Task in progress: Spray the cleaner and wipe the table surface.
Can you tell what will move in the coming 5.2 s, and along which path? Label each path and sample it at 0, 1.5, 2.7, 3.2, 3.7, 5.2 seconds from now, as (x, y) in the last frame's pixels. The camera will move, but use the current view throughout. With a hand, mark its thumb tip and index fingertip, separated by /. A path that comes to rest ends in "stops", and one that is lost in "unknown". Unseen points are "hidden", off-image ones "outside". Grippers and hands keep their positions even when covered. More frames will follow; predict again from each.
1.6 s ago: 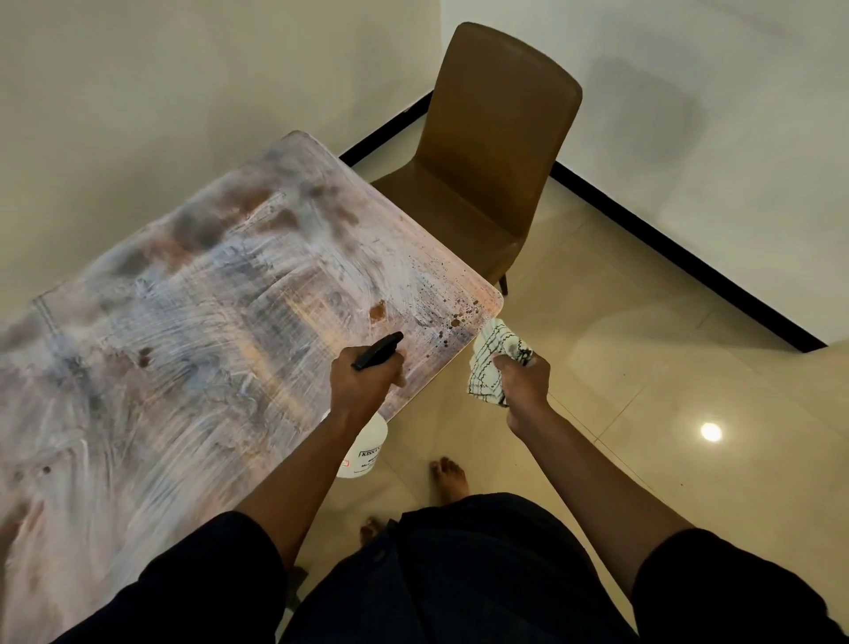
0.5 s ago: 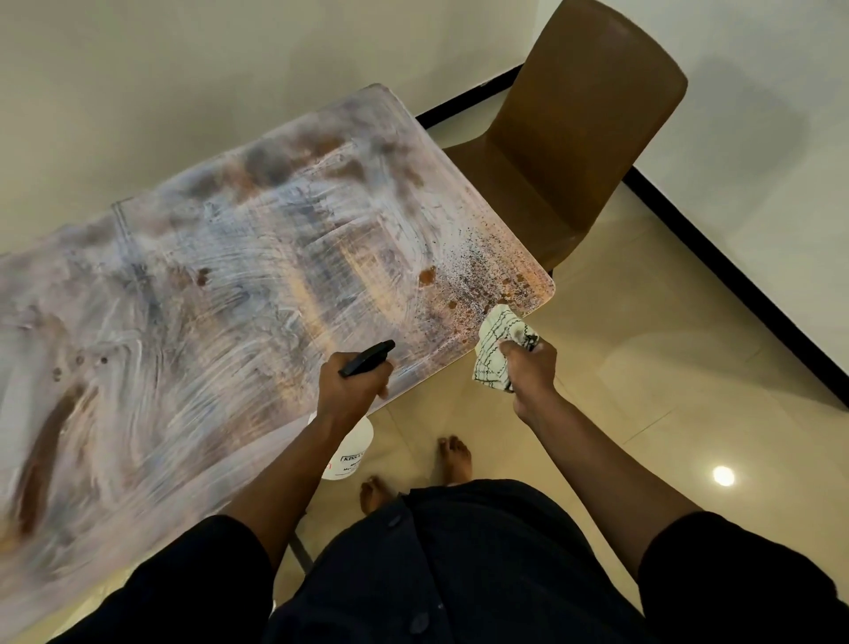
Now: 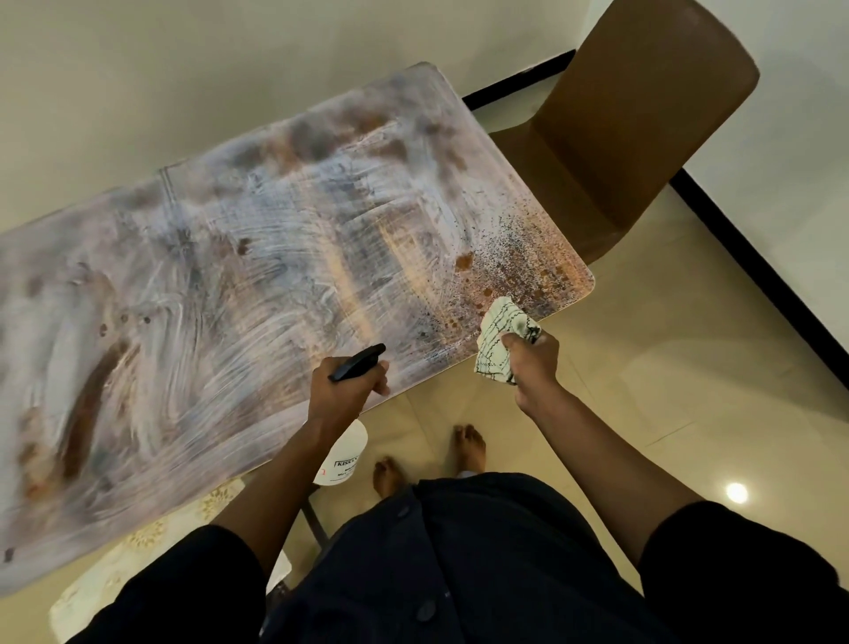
white spray bottle with black nozzle: (350, 436) (252, 494) (238, 443) (249, 427) (275, 418) (453, 315)
cream checked cloth: (503, 339) (434, 355) (349, 376) (390, 361) (444, 336) (524, 299)
left hand: (381, 361)/(390, 366) (284, 422)/(285, 439) (264, 376)/(271, 392) (283, 362)/(282, 383) (306, 351)/(307, 375) (475, 253)/(483, 267)
right hand: (504, 337)/(506, 333) (427, 353)/(448, 345) (347, 410)/(337, 370) (367, 392)/(370, 357) (429, 363)/(435, 325) (519, 326)/(525, 287)

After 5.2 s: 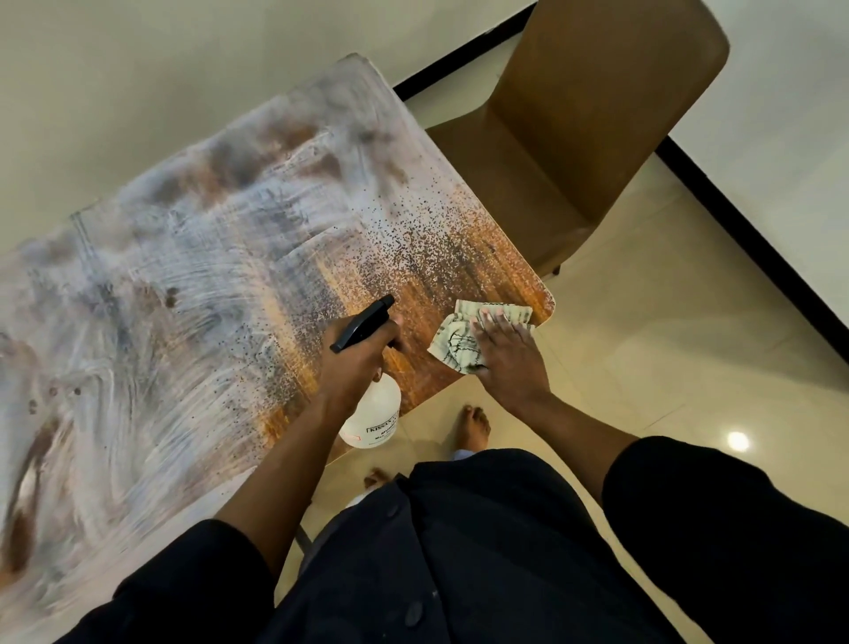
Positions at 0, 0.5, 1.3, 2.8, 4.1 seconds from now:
white spray bottle with black nozzle: (375, 396) (390, 385) (377, 399) (368, 396) (391, 388)
cream checked cloth: (476, 333) (498, 299) (496, 323) (480, 313) (522, 299)
left hand: (397, 318)/(406, 334) (408, 306)/(421, 311) (397, 321)/(408, 336) (384, 318)/(392, 344) (403, 313)/(414, 323)
right hand: (473, 364)/(477, 320) (509, 287)/(498, 285) (483, 359)/(478, 309) (469, 349)/(460, 315) (511, 326)/(509, 296)

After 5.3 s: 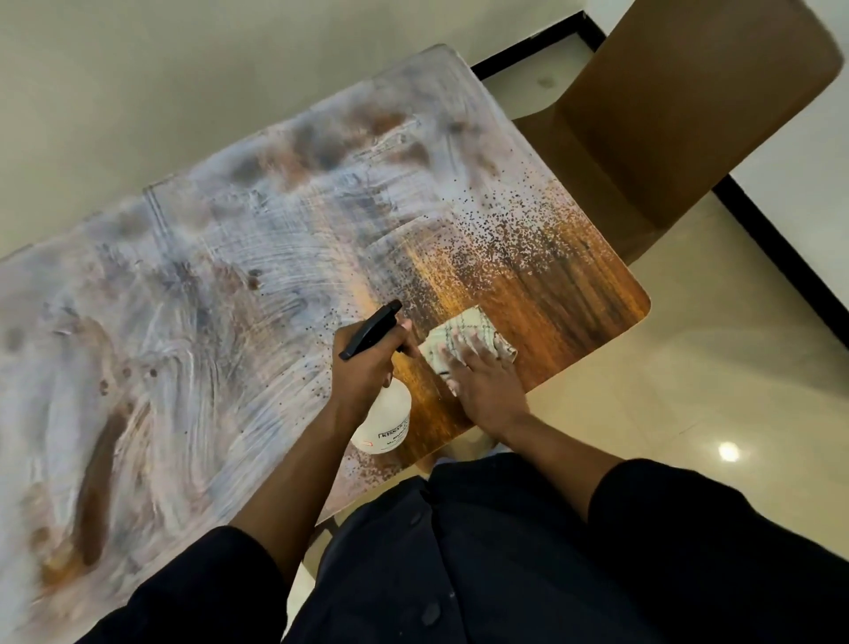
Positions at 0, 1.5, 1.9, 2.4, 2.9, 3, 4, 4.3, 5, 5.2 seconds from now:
white spray bottle with black nozzle: (387, 400) (508, 285) (516, 281) (519, 271) (517, 269) (512, 272) (470, 235) (448, 217) (433, 194) (437, 194)
cream checked cloth: (466, 344) (551, 195) (584, 263) (538, 188) (521, 260) (521, 210) (518, 149) (521, 178) (472, 107) (494, 137)
left hand: (403, 321)/(413, 345) (508, 220)/(516, 238) (513, 218)/(523, 233) (511, 213)/(530, 190) (496, 214)/(521, 192) (491, 217)/(512, 189) (460, 174)/(474, 160) (444, 148)/(445, 137) (433, 134)/(437, 118) (437, 131)/(444, 123)
right hand: (455, 379)/(448, 343) (547, 222)/(535, 194) (580, 293)/(573, 265) (533, 211)/(522, 186) (531, 285)/(507, 264) (526, 235)/(508, 210) (512, 165)/(504, 140) (518, 204)/(510, 177) (467, 125)/(458, 102) (491, 158)/(482, 135)

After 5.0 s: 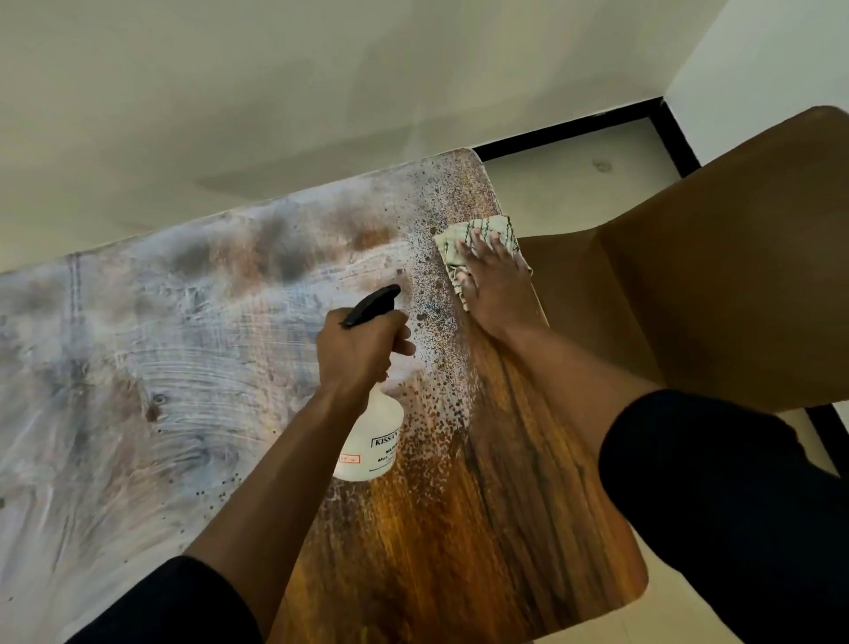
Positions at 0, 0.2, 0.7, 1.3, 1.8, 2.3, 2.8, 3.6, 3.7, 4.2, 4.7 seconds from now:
white spray bottle with black nozzle: (373, 414) (381, 409) (397, 403) (422, 410) (405, 390) (403, 365) (397, 339) (381, 334) (377, 336) (379, 347) (379, 363)
cream checked cloth: (479, 254) (495, 304) (495, 251) (551, 391) (493, 231) (513, 286) (475, 199) (456, 163) (459, 168) (480, 226) (466, 185)
left hand: (399, 318)/(403, 311) (406, 313)/(414, 313) (421, 317)/(435, 305) (447, 323)/(461, 328) (424, 306)/(441, 302) (421, 284)/(431, 292) (415, 262)/(430, 248) (399, 255)/(406, 243) (395, 254)/(402, 242) (397, 269)/(411, 270) (393, 282)/(402, 272)
right hand: (467, 275)/(463, 241) (484, 331)/(482, 295) (486, 271)/(486, 239) (537, 418)/(546, 374) (478, 247)/(487, 212) (497, 315)/(504, 274) (464, 223)/(466, 187) (446, 183)/(447, 150) (448, 192)/(450, 157) (470, 252)/(473, 215) (454, 208)/(459, 171)

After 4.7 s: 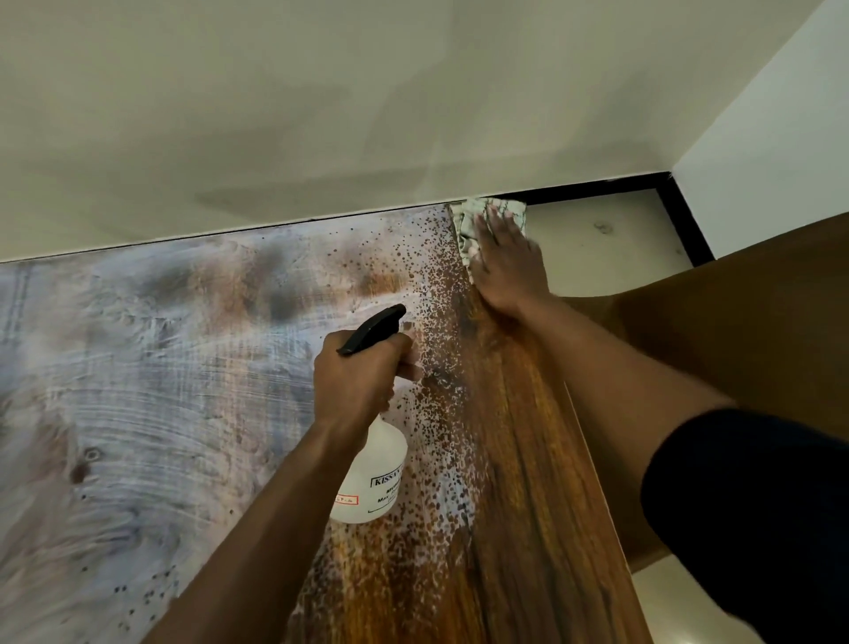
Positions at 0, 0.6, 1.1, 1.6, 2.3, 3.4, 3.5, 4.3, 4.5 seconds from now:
white spray bottle with black nozzle: (377, 442) (379, 442) (354, 451) (297, 475) (247, 460) (190, 426) (187, 421) (212, 395) (197, 397)
cream checked cloth: (490, 232) (483, 216) (402, 240) (422, 246) (430, 247) (355, 232) (408, 227) (378, 252) (425, 239)
left hand: (403, 338)/(420, 331) (402, 344)/(422, 336) (381, 344)/(388, 334) (337, 361)/(338, 361) (285, 348)/(284, 348) (216, 317)/(210, 282) (211, 314)/(204, 297) (218, 287)/(215, 259) (199, 284)/(194, 261)
right hand: (475, 255)/(483, 216) (466, 230)/(472, 194) (387, 266)/(388, 220) (399, 271)/(405, 229) (407, 265)/(413, 226) (347, 246)/(347, 208) (396, 238)/(403, 202) (371, 269)/(368, 233) (408, 255)/(415, 219)

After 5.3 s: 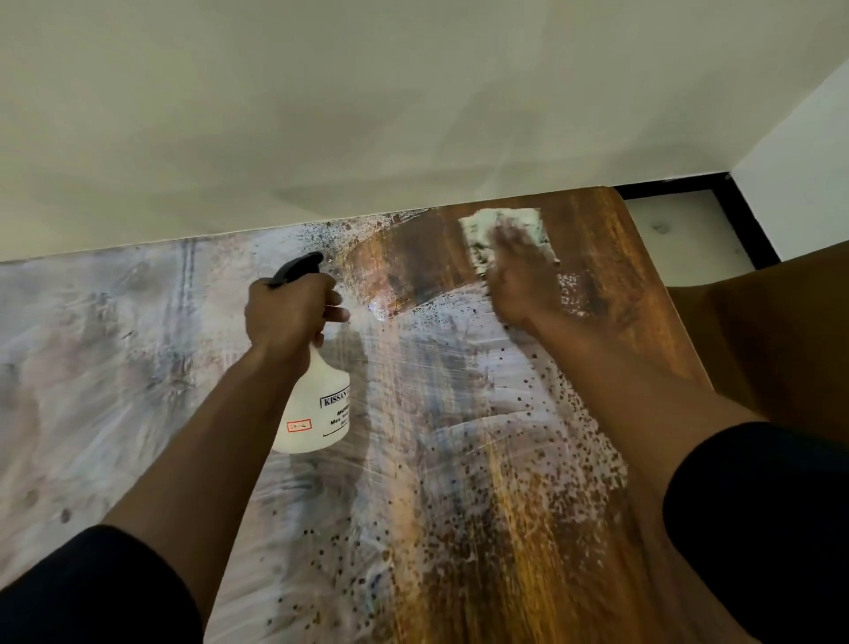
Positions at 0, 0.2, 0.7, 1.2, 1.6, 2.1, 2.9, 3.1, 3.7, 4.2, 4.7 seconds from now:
white spray bottle with black nozzle: (317, 381) (316, 391) (279, 393) (251, 409) (215, 417) (168, 431) (194, 438) (188, 442) (97, 474) (30, 451) (22, 429)
cream checked cloth: (505, 242) (522, 241) (411, 246) (352, 244) (421, 230) (270, 250) (282, 282) (326, 261) (206, 307) (258, 257) (272, 241)
left hand: (325, 283)/(320, 254) (329, 296)/(332, 285) (294, 293)/(294, 285) (265, 302)/(261, 300) (224, 309)/(216, 295) (179, 318)/(166, 308) (214, 329)/(214, 333) (195, 331)/(188, 320) (110, 363)/(97, 353) (40, 334)/(40, 302) (28, 320)/(29, 288)
right hand: (496, 258)/(497, 225) (497, 255)/(510, 220) (407, 260)/(400, 226) (344, 271)/(333, 232) (413, 240)/(415, 210) (266, 269)/(260, 236) (274, 313)/(255, 279) (324, 278)/(320, 244) (205, 328)/(187, 295) (244, 279)/(245, 236) (264, 253)/(266, 220)

